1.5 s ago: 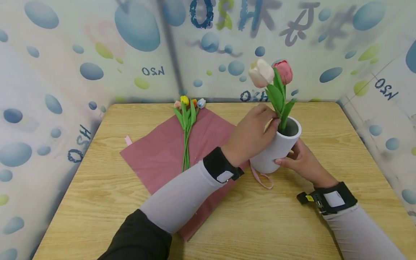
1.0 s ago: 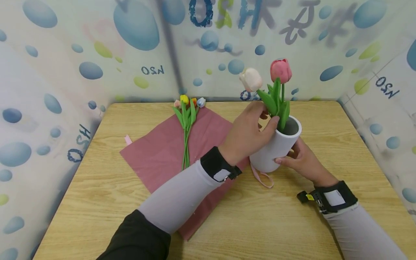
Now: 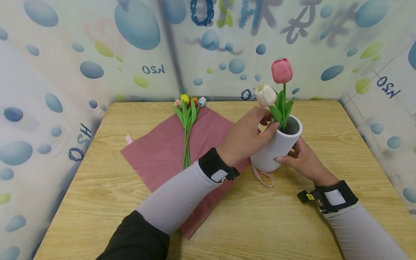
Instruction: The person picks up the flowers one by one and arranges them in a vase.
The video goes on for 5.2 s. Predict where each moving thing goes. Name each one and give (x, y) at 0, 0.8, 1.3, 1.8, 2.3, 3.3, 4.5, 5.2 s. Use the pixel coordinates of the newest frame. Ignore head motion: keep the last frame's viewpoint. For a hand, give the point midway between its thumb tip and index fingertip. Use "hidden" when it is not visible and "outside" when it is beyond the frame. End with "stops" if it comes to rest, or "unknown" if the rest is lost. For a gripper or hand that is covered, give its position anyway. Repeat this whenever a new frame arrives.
blue-white tulip: (192, 124) (192, 124) (192, 124) (193, 119) (194, 125) (197, 108) (200, 99) (204, 78)
left hand: (273, 121) (216, 110) (194, 122) (191, 131) (189, 134) (195, 114) (202, 106) (213, 89)

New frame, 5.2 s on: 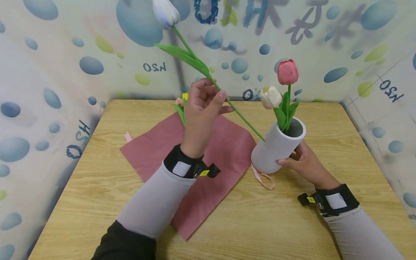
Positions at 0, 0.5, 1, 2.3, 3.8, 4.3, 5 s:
blue-white tulip: (209, 77) (225, 67) (246, 75) (298, 100) (287, 99) stops
left hand: (217, 89) (234, 79) (255, 90) (279, 117) (265, 124) (263, 147) (267, 148)

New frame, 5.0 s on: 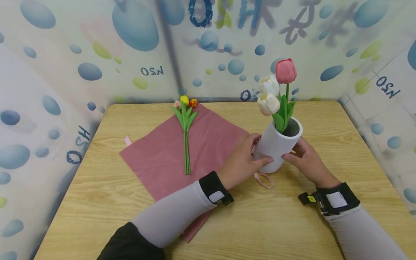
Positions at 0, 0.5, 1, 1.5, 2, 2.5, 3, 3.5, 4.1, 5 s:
left hand: (265, 147) (268, 146) (269, 145) (262, 147) (265, 155) (269, 153) (267, 151) (267, 150) (265, 156) (263, 152)
right hand: (279, 142) (279, 142) (279, 144) (286, 138) (280, 145) (281, 147) (277, 149) (278, 152) (275, 149) (272, 145)

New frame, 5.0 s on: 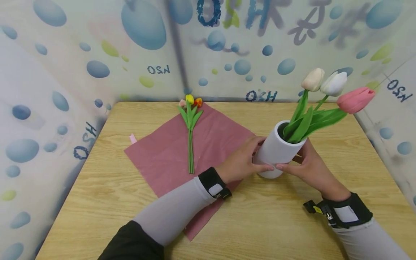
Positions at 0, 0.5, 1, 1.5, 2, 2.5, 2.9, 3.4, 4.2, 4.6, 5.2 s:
yellow tulip: (190, 131) (190, 131) (190, 131) (190, 131) (190, 131) (190, 131) (190, 130) (193, 122) (197, 103) (198, 98) (207, 91)
left hand: (268, 153) (268, 153) (239, 137) (192, 123) (188, 136) (188, 137) (188, 134) (189, 125) (198, 111) (201, 110) (215, 103)

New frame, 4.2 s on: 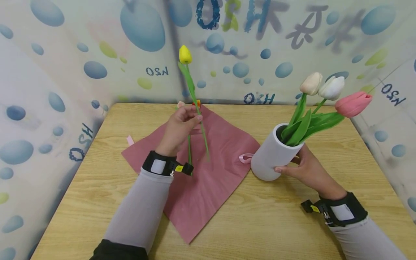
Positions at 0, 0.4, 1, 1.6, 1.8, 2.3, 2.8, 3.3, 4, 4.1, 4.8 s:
yellow tulip: (196, 105) (197, 100) (207, 92) (237, 67) (242, 69) (268, 75) (287, 72) (294, 87) (291, 107) stops
left hand: (197, 113) (201, 111) (215, 104) (247, 83) (251, 84) (272, 107) (279, 118) (276, 127) (273, 127) (270, 125) (219, 111)

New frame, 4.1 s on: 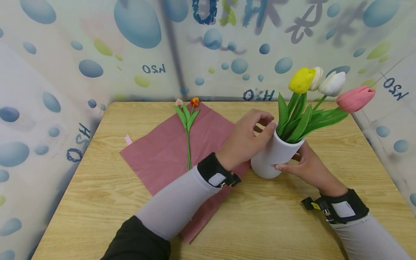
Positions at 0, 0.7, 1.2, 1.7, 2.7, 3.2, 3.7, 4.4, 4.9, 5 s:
pale pink tulip: (187, 131) (187, 131) (187, 131) (187, 131) (185, 131) (182, 127) (181, 112) (183, 102) (191, 102) (190, 100)
left hand: (270, 122) (218, 109) (186, 110) (185, 131) (183, 133) (182, 127) (181, 114) (188, 104) (196, 105) (197, 105)

